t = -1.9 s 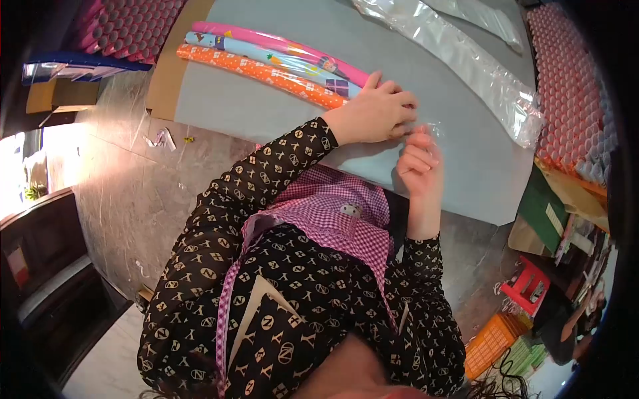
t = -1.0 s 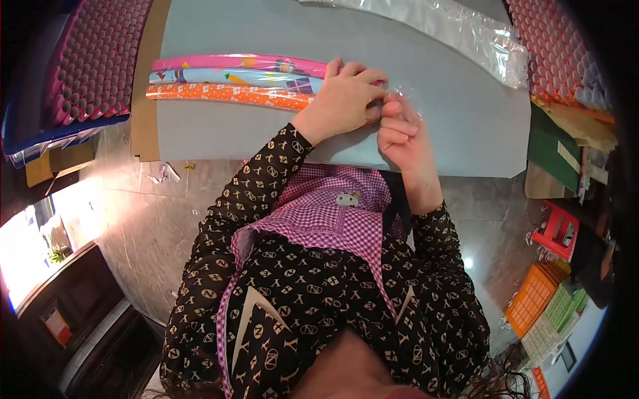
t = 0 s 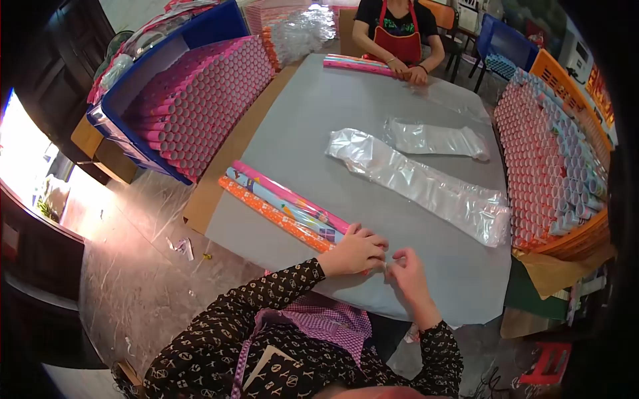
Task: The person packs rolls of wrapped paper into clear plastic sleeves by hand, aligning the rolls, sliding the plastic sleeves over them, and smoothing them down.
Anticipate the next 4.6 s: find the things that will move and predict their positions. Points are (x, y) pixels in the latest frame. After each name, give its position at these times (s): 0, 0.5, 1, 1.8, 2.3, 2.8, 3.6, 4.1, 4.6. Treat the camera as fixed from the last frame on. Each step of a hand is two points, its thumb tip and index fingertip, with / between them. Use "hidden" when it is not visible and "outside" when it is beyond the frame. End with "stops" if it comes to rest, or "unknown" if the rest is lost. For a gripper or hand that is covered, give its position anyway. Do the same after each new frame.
sleeved bundle of pink, blue and orange rolls: (300, 214) (297, 216) (297, 216) (300, 213) (273, 210) (261, 201) (276, 166) (281, 145) (279, 141)
left hand: (378, 266)/(379, 259) (376, 266)/(377, 261) (379, 265)/(379, 260) (260, 187)/(259, 178) (201, 232)/(195, 210) (213, 262)/(194, 234) (248, 231)/(234, 206) (260, 206)/(248, 185) (263, 195)/(246, 173)
right hand: (390, 266)/(393, 256) (394, 266)/(394, 260) (389, 264)/(388, 258) (388, 241)/(391, 240) (355, 180)/(355, 180) (324, 142)/(326, 143) (316, 112)/(317, 113) (309, 126)/(312, 113) (354, 182)/(350, 174)

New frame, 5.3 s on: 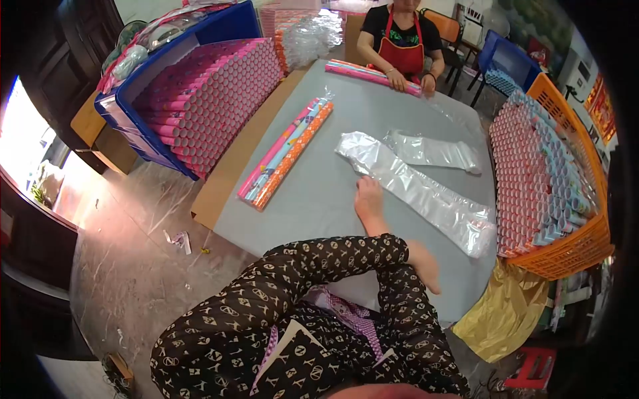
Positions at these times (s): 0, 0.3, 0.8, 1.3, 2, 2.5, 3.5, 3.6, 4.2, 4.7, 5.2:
left hand: (437, 296)/(417, 288) (428, 306)/(411, 298) (432, 309)/(420, 304) (432, 307)/(419, 302) (436, 298)/(424, 292) (441, 285)/(433, 283) (150, 369)/(181, 346) (172, 388)/(184, 360) (163, 298)/(190, 295) (272, 197)/(261, 172) (273, 193)/(263, 173)
right hand: (360, 189)/(359, 184) (359, 190)/(359, 184) (360, 190)/(359, 183) (360, 190)/(359, 184) (359, 192)/(358, 185) (360, 190)/(358, 185) (361, 190)/(360, 186) (361, 189)/(359, 186) (375, 192)/(372, 184) (475, 255)/(478, 246) (461, 260)/(464, 252)

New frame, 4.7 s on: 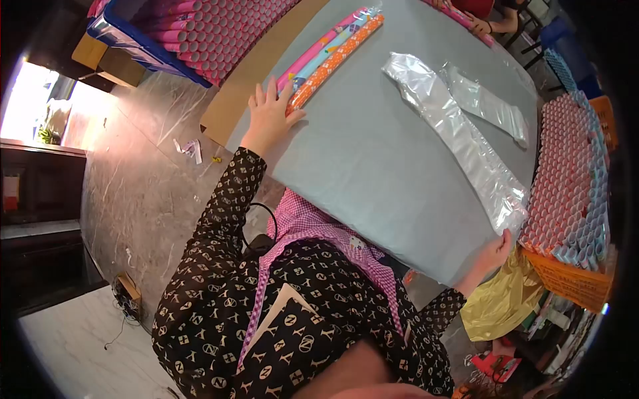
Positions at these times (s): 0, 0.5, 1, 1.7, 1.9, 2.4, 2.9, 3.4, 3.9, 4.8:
sleeved bundle of pink, blue and orange rolls: (326, 57) (326, 55) (332, 40) (340, 25) (345, 22) (334, 29) stops
single clear plastic sleeve: hidden hidden hidden hidden hidden hidden hidden hidden (473, 151) (480, 170)
left hand: (300, 112)/(289, 82) (302, 107)/(292, 83) (309, 88)/(300, 65) (316, 71)/(306, 50) (316, 71)/(306, 47) (358, 109)/(355, 83) (407, 129)/(412, 103) (406, 128)/(408, 108) (418, 105)/(412, 80) (411, 110)/(412, 92)
right hand: (502, 237)/(507, 228) (488, 236)/(492, 228) (486, 238)/(489, 230) (486, 248)/(490, 241) (492, 252)/(496, 246) (499, 244)/(504, 239) (503, 231)/(513, 235) (502, 232)/(504, 232) (506, 238)/(509, 235) (523, 245)/(524, 241)

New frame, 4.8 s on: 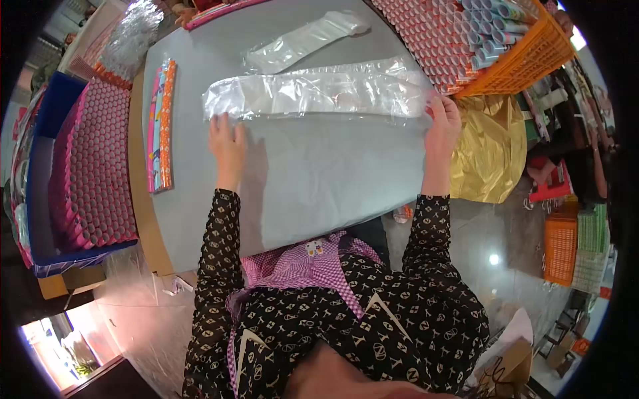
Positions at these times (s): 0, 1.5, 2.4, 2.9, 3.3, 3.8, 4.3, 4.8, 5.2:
single clear plastic sleeve: (324, 100) (275, 127) (352, 199) (280, 199) (277, 170) (274, 167) (267, 149) (270, 141) (253, 150)
left hand: (239, 125)/(226, 113) (299, 166)/(291, 154) (277, 218)/(280, 213) (183, 220)/(184, 222) (185, 210)/(184, 210) (182, 207)/(180, 206) (176, 189)/(165, 178) (206, 210)/(193, 199) (200, 208)/(187, 197)
right hand: (435, 99)/(432, 95) (317, 164)/(308, 156) (427, 178)/(428, 148) (368, 130)/(361, 133) (364, 120)/(357, 119) (345, 118)/(346, 120) (337, 87)/(347, 93) (328, 70)/(342, 79) (276, 48)/(284, 42)

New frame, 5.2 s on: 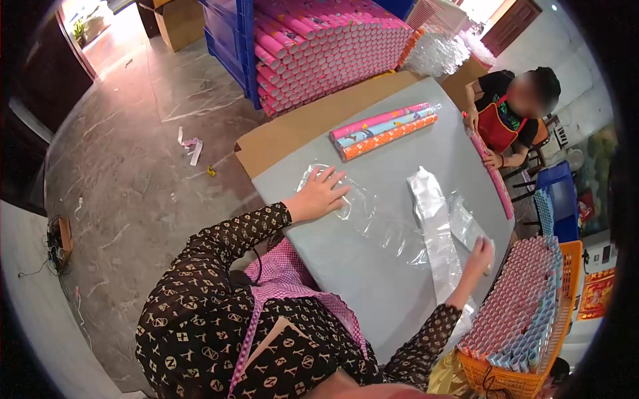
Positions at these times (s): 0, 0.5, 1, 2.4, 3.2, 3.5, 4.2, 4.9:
pink patterned paper roll: hidden (288, 19) (282, 15) (286, 19) (365, 140) (379, 218) (383, 284) (393, 293)
left hand: (340, 204)/(347, 188) (341, 205)/(345, 189) (342, 204)/(346, 187) (340, 202)/(346, 188) (336, 194)/(342, 181) (355, 177)/(358, 168) (363, 232)/(365, 226) (364, 248)/(366, 242)
right hand: (478, 238)/(480, 239) (342, 48)/(345, 32) (305, 39)/(307, 27) (317, 44)/(323, 38) (406, 227)/(393, 227) (400, 308)/(381, 302) (397, 345)/(404, 332) (413, 336)/(423, 326)

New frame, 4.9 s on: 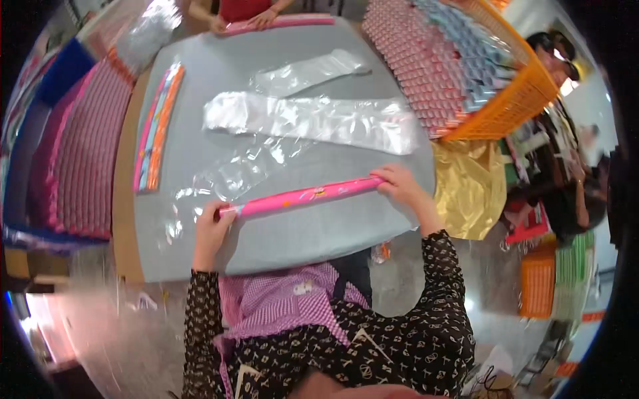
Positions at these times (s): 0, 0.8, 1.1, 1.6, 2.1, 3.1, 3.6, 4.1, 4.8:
pink patterned paper roll: (305, 197) (317, 186) stops
light blue patterned paper roll: hidden hidden hidden hidden hidden hidden (499, 59) (503, 88) (441, 103)
right hand: (380, 189)/(375, 174) (376, 179)/(377, 159) (376, 179)/(377, 158) (375, 178)/(376, 158) (484, 89)/(490, 80) (498, 53)/(502, 53) (514, 53)/(505, 68) (496, 101)/(491, 101) (424, 185)/(417, 177)

